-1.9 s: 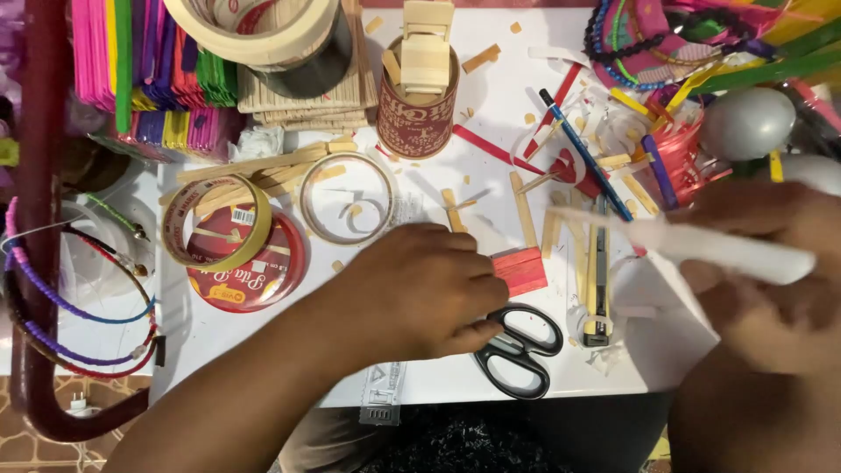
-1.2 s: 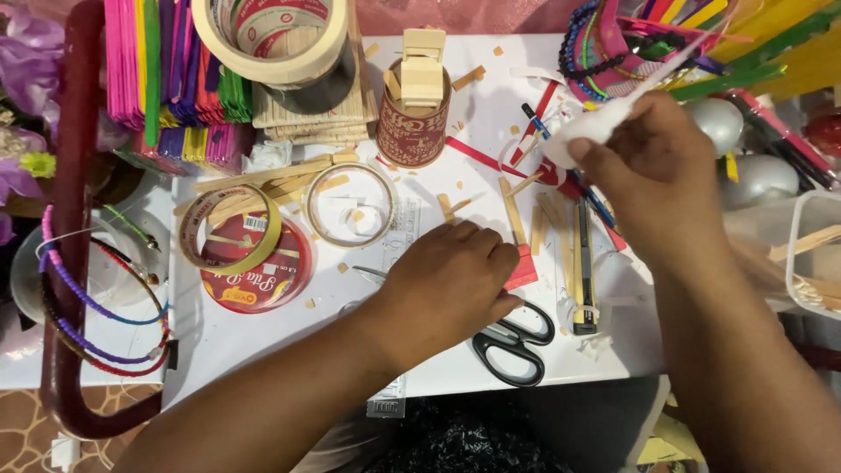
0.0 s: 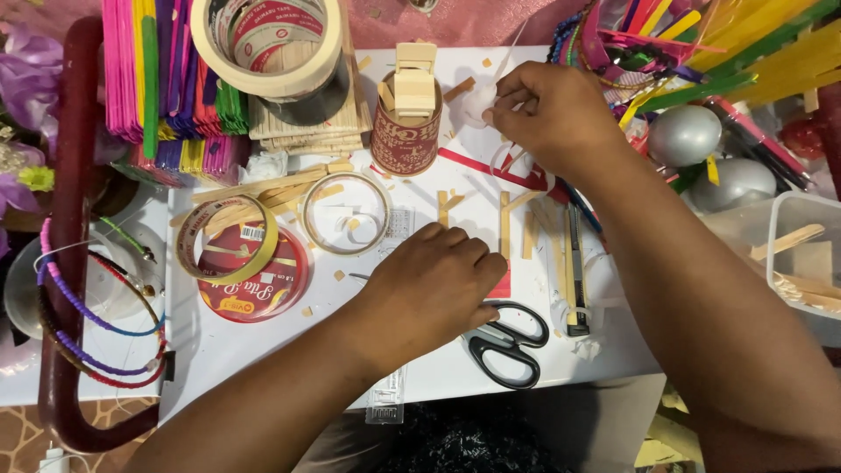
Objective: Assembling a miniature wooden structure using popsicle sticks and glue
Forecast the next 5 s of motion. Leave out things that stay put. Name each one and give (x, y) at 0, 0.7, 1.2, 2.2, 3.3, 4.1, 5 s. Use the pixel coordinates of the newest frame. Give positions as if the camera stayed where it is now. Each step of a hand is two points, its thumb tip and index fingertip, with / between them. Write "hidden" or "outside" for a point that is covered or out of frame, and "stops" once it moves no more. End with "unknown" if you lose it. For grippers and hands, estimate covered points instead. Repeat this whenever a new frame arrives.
small white glue bottle: (481, 104) (460, 135) (468, 137) (474, 104) (445, 98) hidden hidden
popsicle stick structure with red panel: (502, 269) (499, 271) (502, 268) (501, 268) (499, 267) (484, 268) (499, 247)
left hand: (490, 316)/(483, 275) (489, 309)/(476, 272) (490, 312)/(478, 276) (490, 311)/(477, 277) (491, 311)/(479, 275) (441, 278)/(448, 282) (460, 245)/(481, 239)
right hand: (490, 118)/(498, 105) (483, 145)/(459, 109) (483, 155)/(455, 132) (485, 118)/(493, 115) (459, 124)/(465, 118) (615, 151)/(598, 132) (552, 234)/(568, 229)

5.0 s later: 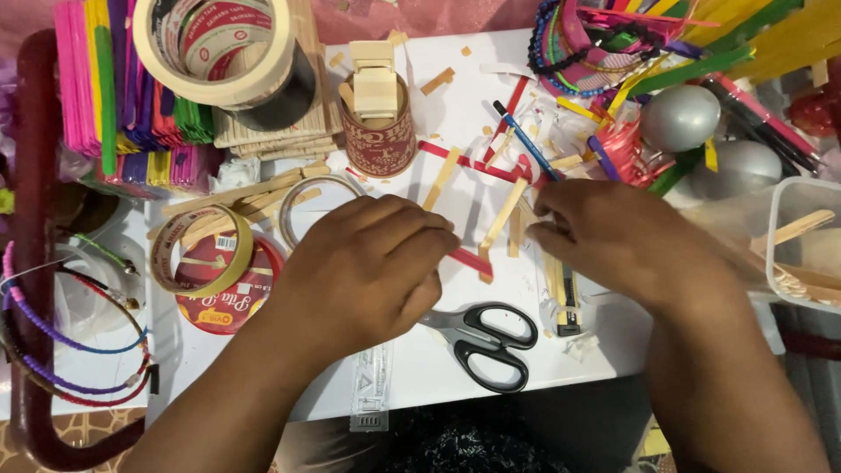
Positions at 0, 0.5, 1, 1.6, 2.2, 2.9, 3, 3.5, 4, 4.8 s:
popsicle stick structure with red panel: (467, 255) (428, 251) (438, 247) (455, 256) (459, 257) (458, 256) (460, 257) (464, 261) stops
left hand: (426, 254)/(447, 247) (392, 237)/(413, 228) (391, 237)/(414, 232) (403, 250)/(439, 239) (407, 254)/(443, 239) (410, 249)/(444, 235) (414, 251)/(446, 241) (427, 263)/(445, 251) (427, 270)/(439, 270) (428, 268)/(422, 279)
right hand: (537, 233)/(555, 226) (548, 214)/(547, 207) (514, 205)/(521, 201) (507, 201)/(511, 200) (497, 188)/(493, 185) (504, 188)/(496, 188) (512, 191)/(507, 190) (504, 167)/(489, 146) (482, 172)/(471, 162) (472, 186)/(459, 181)

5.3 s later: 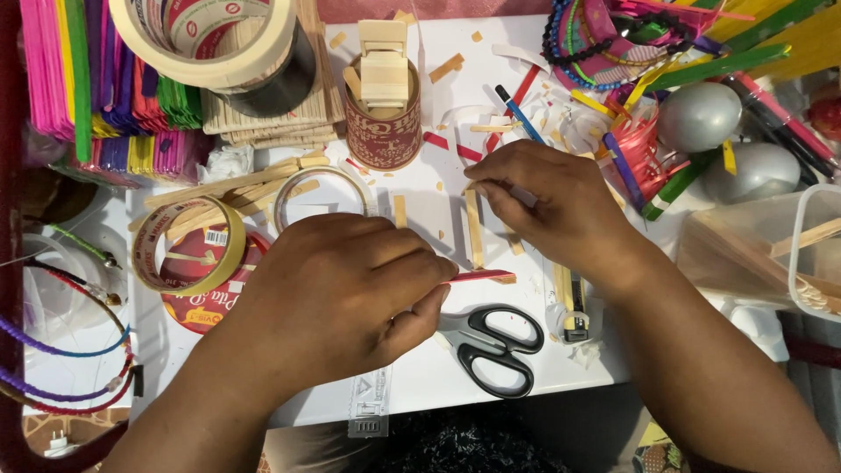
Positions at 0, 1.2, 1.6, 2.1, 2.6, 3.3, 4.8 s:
left hand: (442, 276)/(435, 285) (445, 321)/(434, 241) (396, 211)/(421, 205) (384, 212)/(433, 201) (430, 203)/(458, 189) (494, 310)/(485, 255) (475, 276)/(462, 264)

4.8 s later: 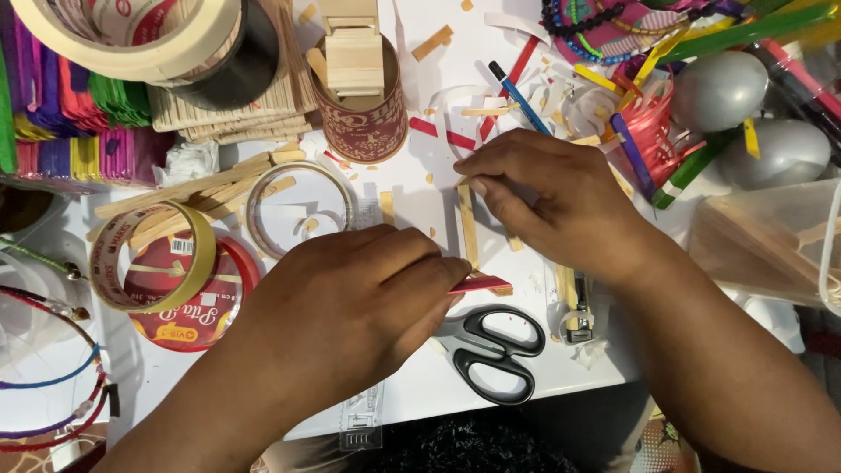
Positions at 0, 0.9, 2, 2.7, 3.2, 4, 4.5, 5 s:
popsicle stick structure with red panel: (473, 279) (474, 279) (426, 264) (449, 293) (428, 285) (417, 252) (423, 261) (424, 255)
left hand: (468, 289)/(452, 276) (463, 292)/(456, 280) (368, 268)/(393, 252) (388, 294)/(423, 283) (357, 278)/(405, 272) (374, 257)/(408, 247) (365, 249)/(419, 256) (391, 250)/(423, 249)
right hand: (478, 181)/(463, 172) (484, 181)/(465, 166) (581, 154)/(541, 130) (537, 170)/(499, 148) (528, 183)/(489, 151) (540, 234)/(508, 251) (533, 213)/(509, 205) (508, 223)/(500, 201)

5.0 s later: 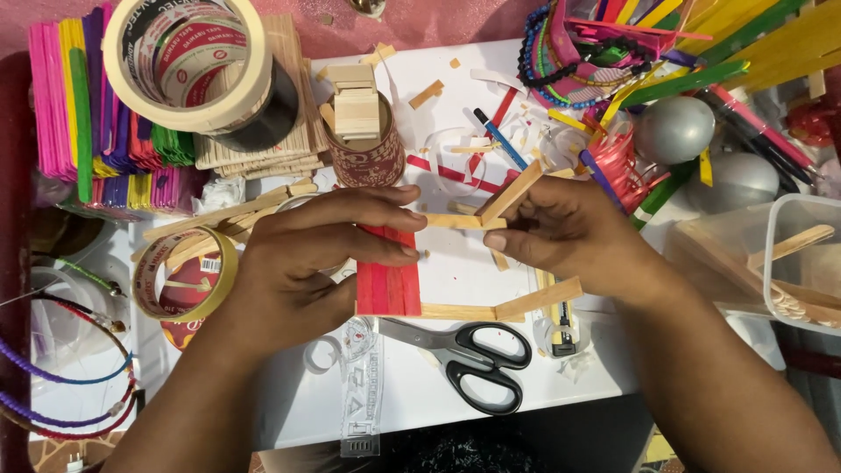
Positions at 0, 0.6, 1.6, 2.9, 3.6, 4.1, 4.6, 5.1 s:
popsicle stick structure with red panel: (415, 269) (420, 264) (426, 249) (426, 233) (430, 223) (425, 226) (422, 227) (413, 242)
short plain wooden stick pieces: (499, 259) (499, 259) (499, 259) (499, 259) (499, 259) (499, 259) (478, 252) (497, 241)
blue pencil with black tip: (505, 143) (505, 143) (505, 143) (505, 143) (505, 143) (505, 143) (483, 166) (484, 190)
left hand: (385, 262)/(410, 260) (401, 260)/(418, 253) (382, 236)/(391, 210) (388, 256)/(397, 220) (390, 238)/(399, 213) (381, 233)/(395, 218) (363, 240)/(383, 215) (368, 330)/(377, 322)
right hand: (490, 244)/(483, 225) (486, 239)/(484, 225) (501, 273)/(542, 263) (524, 210)/(538, 216) (534, 193)/(538, 180) (503, 219)/(491, 217) (517, 269)/(498, 241) (509, 258)/(523, 234)

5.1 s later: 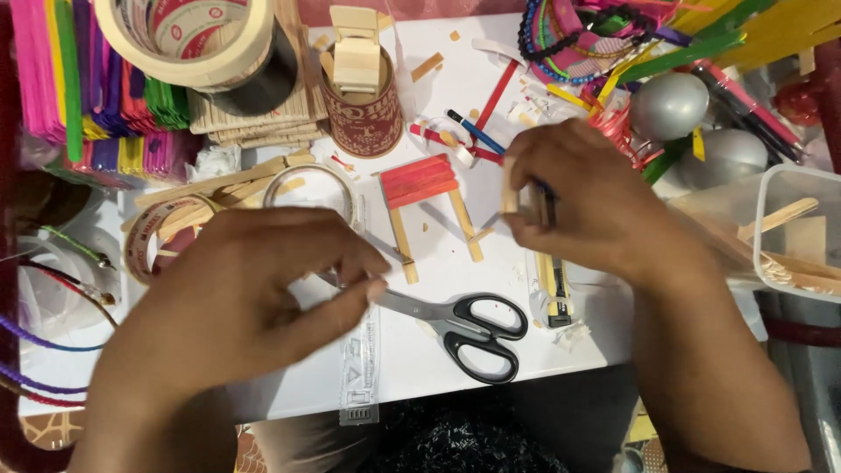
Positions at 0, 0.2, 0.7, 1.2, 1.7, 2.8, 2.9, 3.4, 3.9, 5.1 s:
short plain wooden stick pieces: (510, 188) (521, 210) (501, 249) (414, 220) (258, 169) (364, 189) (401, 209) (432, 182) (422, 171) (415, 182)
clear plastic ruler: (359, 357) (359, 357) (359, 357) (359, 357) (359, 357) (689, 405) (577, 277) (495, 204) (640, 182) (469, 164)
blue pencil with black tip: (493, 147) (501, 175) stops
left hand: (375, 287)/(382, 281) (431, 254)/(425, 248) (497, 267)/(475, 261) (419, 237)/(385, 116) (253, 181)/(199, 108) (360, 187)/(350, 134) (395, 198)/(398, 151) (432, 204)/(424, 159) (408, 172)/(426, 155) (415, 195)/(401, 141)
right hand: (509, 228)/(524, 204) (515, 263)/(539, 205) (503, 311)/(520, 239) (617, 147)/(654, 110) (406, 411)/(406, 390) (625, 371)/(589, 326) (549, 269)/(518, 220) (480, 248)/(466, 130) outside (456, 216)/(458, 168)

